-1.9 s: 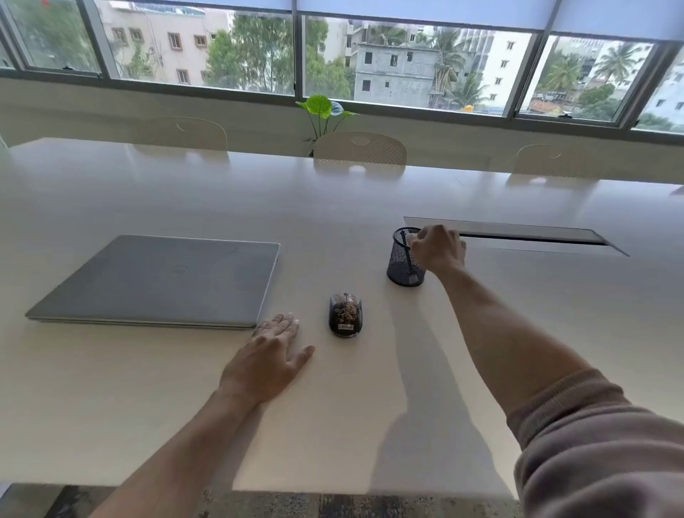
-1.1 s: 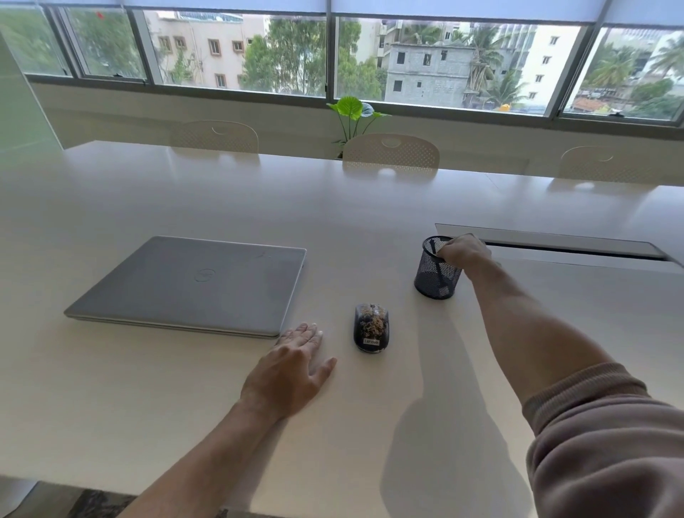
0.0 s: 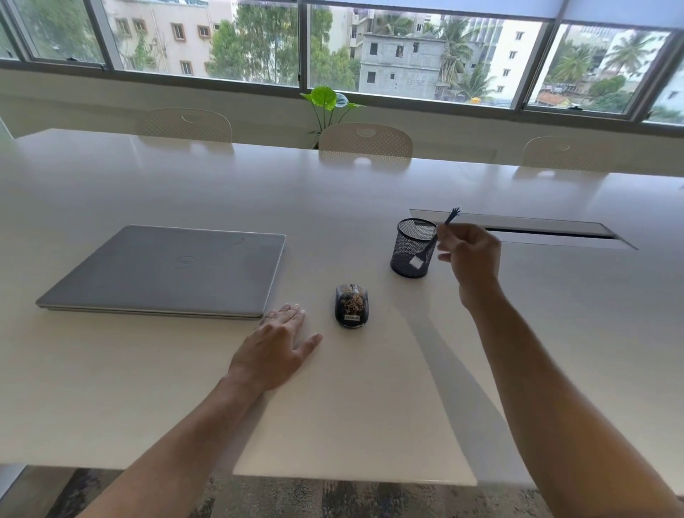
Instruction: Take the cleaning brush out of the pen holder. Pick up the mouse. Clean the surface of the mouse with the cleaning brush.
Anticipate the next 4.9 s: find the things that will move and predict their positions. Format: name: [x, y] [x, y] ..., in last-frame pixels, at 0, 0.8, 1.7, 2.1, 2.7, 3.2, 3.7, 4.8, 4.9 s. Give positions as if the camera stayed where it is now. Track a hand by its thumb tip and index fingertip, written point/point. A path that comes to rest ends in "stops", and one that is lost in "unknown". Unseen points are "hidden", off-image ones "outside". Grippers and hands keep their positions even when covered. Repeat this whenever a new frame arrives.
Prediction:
blue cleaning brush with white bristles: [436, 237] [442, 307] [455, 326] [449, 335] [432, 379] [395, 462] [373, 515] outside outside
black computer mouse: [352, 305] [354, 300] [354, 305] [350, 327] [337, 417] outside outside outside outside
left hand: [319, 330]/[302, 301] [381, 305]/[328, 281] [367, 310]/[332, 294] [367, 336]/[326, 312] [363, 442]/[314, 395] outside outside outside outside
right hand: [438, 230]/[441, 234] [449, 299]/[453, 305] [459, 317]/[463, 322] [453, 324]/[457, 330] [439, 366]/[441, 370] [407, 447]/[407, 445] [388, 495]/[388, 496] [412, 501]/[414, 506] [407, 504]/[409, 510]

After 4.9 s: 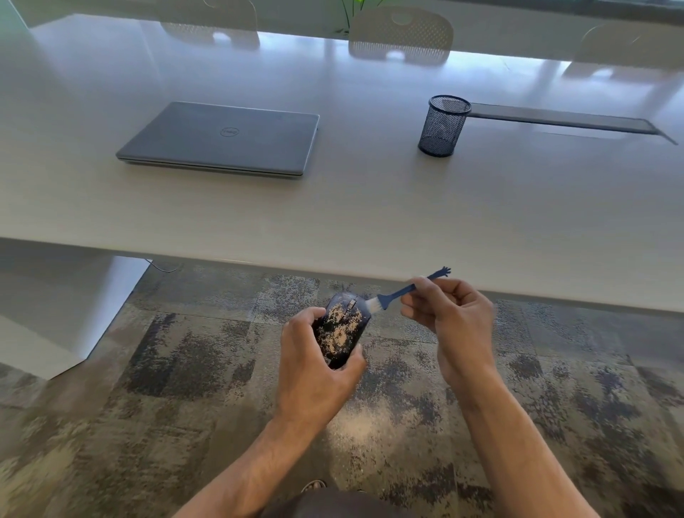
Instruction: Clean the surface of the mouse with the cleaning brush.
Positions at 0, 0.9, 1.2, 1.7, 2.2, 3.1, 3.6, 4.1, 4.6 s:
blue cleaning brush with white bristles: [408, 288] [414, 285] [419, 283] [401, 279] [414, 276] [406, 284] [418, 283] [408, 295] [419, 303]
black computer mouse: [341, 329] [342, 327] [346, 328] [346, 328] [344, 328] [342, 322] [343, 316] [339, 314] [333, 312]
left hand: [363, 349]/[323, 311] [363, 347]/[325, 308] [368, 348]/[328, 309] [366, 351]/[328, 311] [363, 348]/[328, 310] [363, 342]/[327, 305] [363, 338]/[327, 300] [360, 334]/[323, 300] [352, 331]/[313, 299]
right hand: [419, 281]/[420, 286] [422, 277]/[425, 281] [428, 275]/[430, 279] [414, 273]/[416, 277] [424, 270]/[427, 274] [421, 277]/[424, 281] [429, 275]/[433, 280] [422, 292]/[421, 292] [435, 304]/[432, 298]

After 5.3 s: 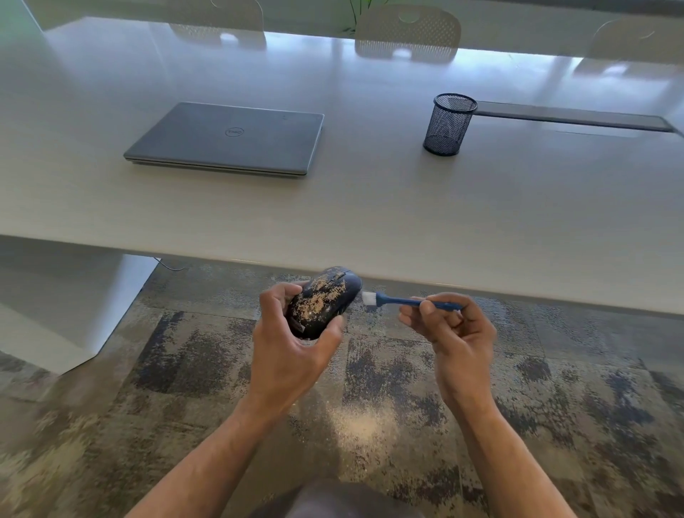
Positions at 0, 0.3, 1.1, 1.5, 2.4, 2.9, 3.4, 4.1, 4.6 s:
blue cleaning brush with white bristles: [413, 302] [401, 305] [401, 313] [407, 318] [393, 295] [401, 285] [417, 280] [416, 286] [399, 283]
black computer mouse: [323, 302] [326, 303] [325, 303] [324, 307] [327, 317] [325, 315] stops
left hand: [340, 322]/[302, 290] [343, 322]/[304, 289] [344, 326]/[301, 292] [343, 330]/[300, 297] [349, 340]/[305, 301] [349, 340]/[300, 299] stops
right hand: [423, 308]/[425, 301] [412, 308]/[416, 300] [412, 314]/[418, 306] [418, 326]/[422, 316] [410, 290]/[410, 283] [415, 277]/[415, 275] [427, 272]/[428, 272] [428, 280]/[428, 279] [410, 277]/[411, 275]

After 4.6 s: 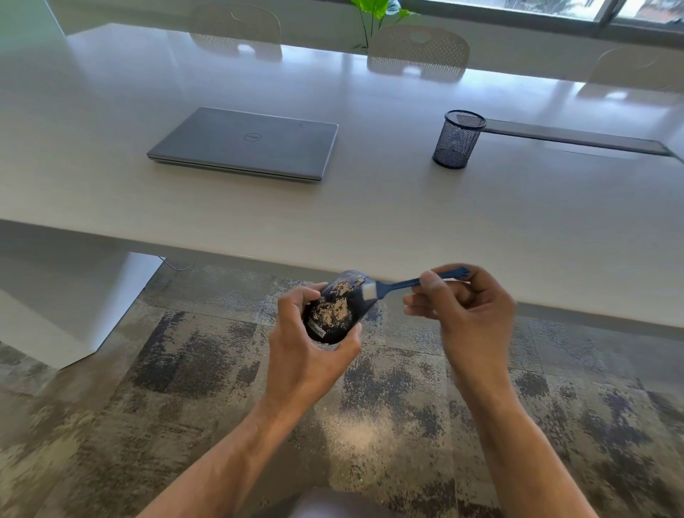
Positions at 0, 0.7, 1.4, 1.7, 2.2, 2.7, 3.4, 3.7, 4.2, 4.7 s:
blue cleaning brush with white bristles: [414, 282] [426, 283] [442, 281] [442, 287] [443, 286] [422, 280] [428, 279] [446, 273] [440, 288] [445, 268]
black computer mouse: [339, 307] [345, 307] [351, 304] [353, 304] [353, 304] [358, 302] [357, 299] [357, 292] [362, 286] [366, 283]
left hand: [359, 332]/[318, 292] [365, 333]/[324, 291] [370, 331]/[332, 288] [371, 332]/[333, 289] [371, 330]/[335, 289] [375, 328]/[338, 287] [375, 325]/[338, 285] [378, 315]/[335, 278] [382, 307]/[339, 270] [385, 308]/[348, 269]
right hand: [423, 277]/[425, 275] [438, 277]/[440, 275] [454, 273]/[453, 273] [456, 279]/[455, 279] [452, 282]/[452, 281] [435, 274]/[435, 271] [437, 276]/[436, 273] [460, 271]/[461, 265] [449, 293]/[450, 284] [454, 266]/[458, 259]

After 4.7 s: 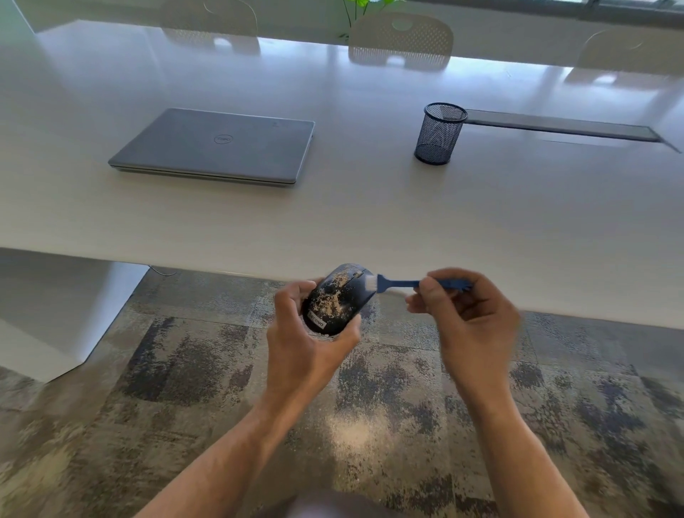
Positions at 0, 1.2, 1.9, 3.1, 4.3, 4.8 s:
blue cleaning brush with white bristles: [417, 284] [399, 295] [407, 299] [396, 283] [411, 307] [422, 303]
right hand: [426, 281]/[430, 274] [414, 289]/[413, 275] [423, 294]/[423, 279] [414, 273]/[413, 260] [427, 297]/[426, 288] [434, 299]/[433, 289]

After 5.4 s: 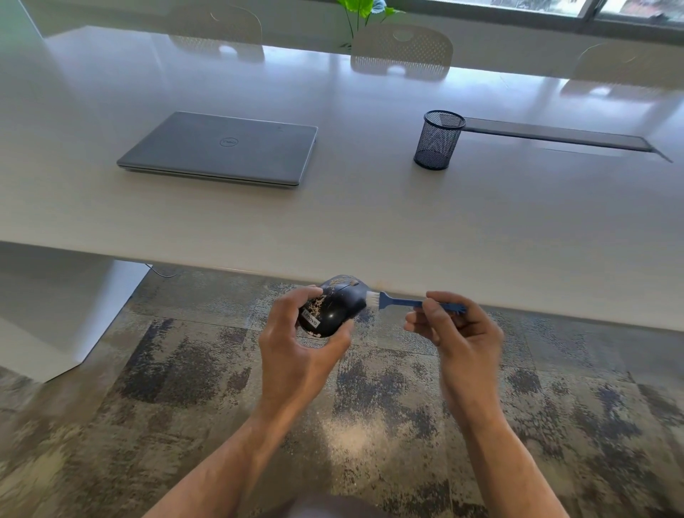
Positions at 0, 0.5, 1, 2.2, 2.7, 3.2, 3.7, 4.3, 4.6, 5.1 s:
blue cleaning brush with white bristles: [415, 303] [416, 306] [414, 299] [407, 295] [408, 298] [427, 304] [413, 312] [420, 302] [411, 321] [412, 314]
left hand: [350, 328]/[318, 290] [350, 326]/[314, 292] [352, 318]/[322, 292] [339, 314]/[333, 288] [337, 320]/[328, 293] [331, 319]/[313, 296] [336, 315]/[323, 297] [336, 314]/[335, 299] [331, 313]/[337, 300] [329, 314]/[337, 299]
right hand: [433, 305]/[427, 296] [435, 307]/[429, 301] [431, 301]/[426, 294] [423, 298]/[418, 289] [424, 301]/[418, 293] [444, 308]/[440, 299] [425, 317]/[422, 308] [434, 308]/[432, 301] [425, 324]/[422, 315] [434, 314]/[426, 308]

